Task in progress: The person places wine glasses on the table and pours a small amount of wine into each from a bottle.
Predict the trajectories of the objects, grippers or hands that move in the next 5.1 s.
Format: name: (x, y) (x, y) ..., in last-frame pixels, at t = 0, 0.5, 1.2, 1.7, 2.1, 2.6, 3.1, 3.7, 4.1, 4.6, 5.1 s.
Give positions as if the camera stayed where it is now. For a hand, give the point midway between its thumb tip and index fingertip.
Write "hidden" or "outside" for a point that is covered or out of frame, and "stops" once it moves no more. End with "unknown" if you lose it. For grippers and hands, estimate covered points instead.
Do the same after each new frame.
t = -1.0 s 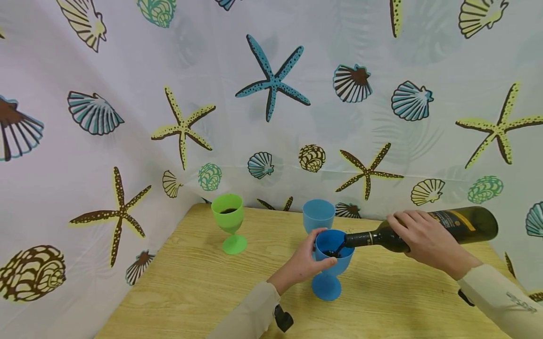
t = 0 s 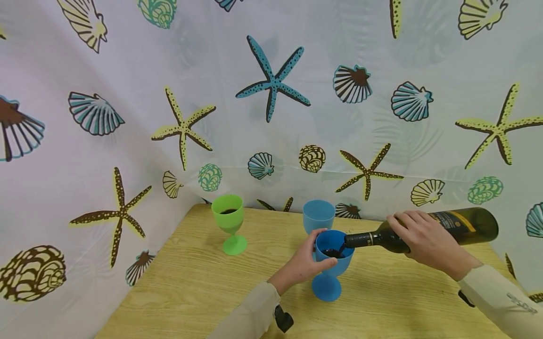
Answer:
dark green wine bottle: (429, 231) (429, 230) (424, 240) (421, 245) (418, 250) (414, 254) (405, 250) (413, 238) (419, 239) (422, 241) (424, 243)
right hand: (368, 229) (368, 228) (366, 234) (364, 237) (364, 239) (362, 240) (360, 233) (379, 217) (390, 216) unknown

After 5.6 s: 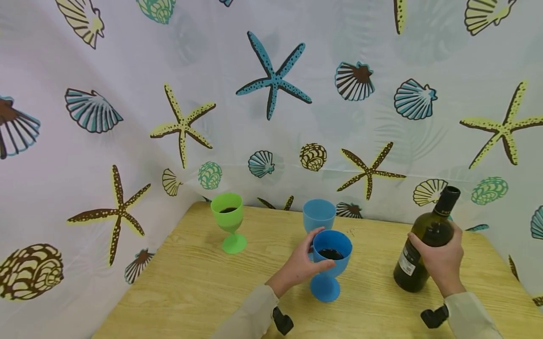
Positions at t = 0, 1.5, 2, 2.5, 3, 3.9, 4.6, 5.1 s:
dark blue plastic wine glass: (329, 265) (281, 238) (277, 228) (275, 222) stops
left hand: (309, 234) (264, 214) (261, 204) (259, 199) (258, 198) (278, 192) (304, 206) (302, 206)

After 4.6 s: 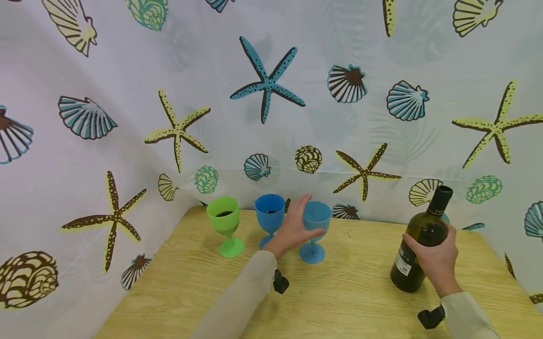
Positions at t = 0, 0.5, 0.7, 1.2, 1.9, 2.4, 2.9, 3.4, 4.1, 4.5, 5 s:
dark green wine bottle: (421, 242) (422, 242) (421, 242) (421, 241) (421, 242) (421, 242) (420, 242) (415, 242) (407, 242) (405, 246) (408, 248)
light blue plastic wine glass: (315, 231) (315, 231) (315, 231) (316, 234) (317, 243) (321, 250) (326, 254) stops
left hand: (300, 208) (298, 208) (297, 208) (297, 212) (298, 219) (302, 225) (306, 228) (306, 228) unknown

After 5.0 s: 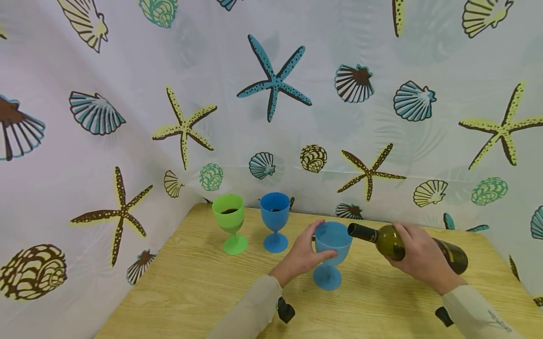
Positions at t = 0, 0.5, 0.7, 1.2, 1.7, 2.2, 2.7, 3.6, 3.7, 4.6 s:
dark green wine bottle: (413, 249) (418, 245) (419, 243) (422, 238) (426, 232) (428, 229) (429, 227) stops
right hand: (364, 233) (365, 233) (365, 231) (366, 230) (368, 227) (368, 225) stops

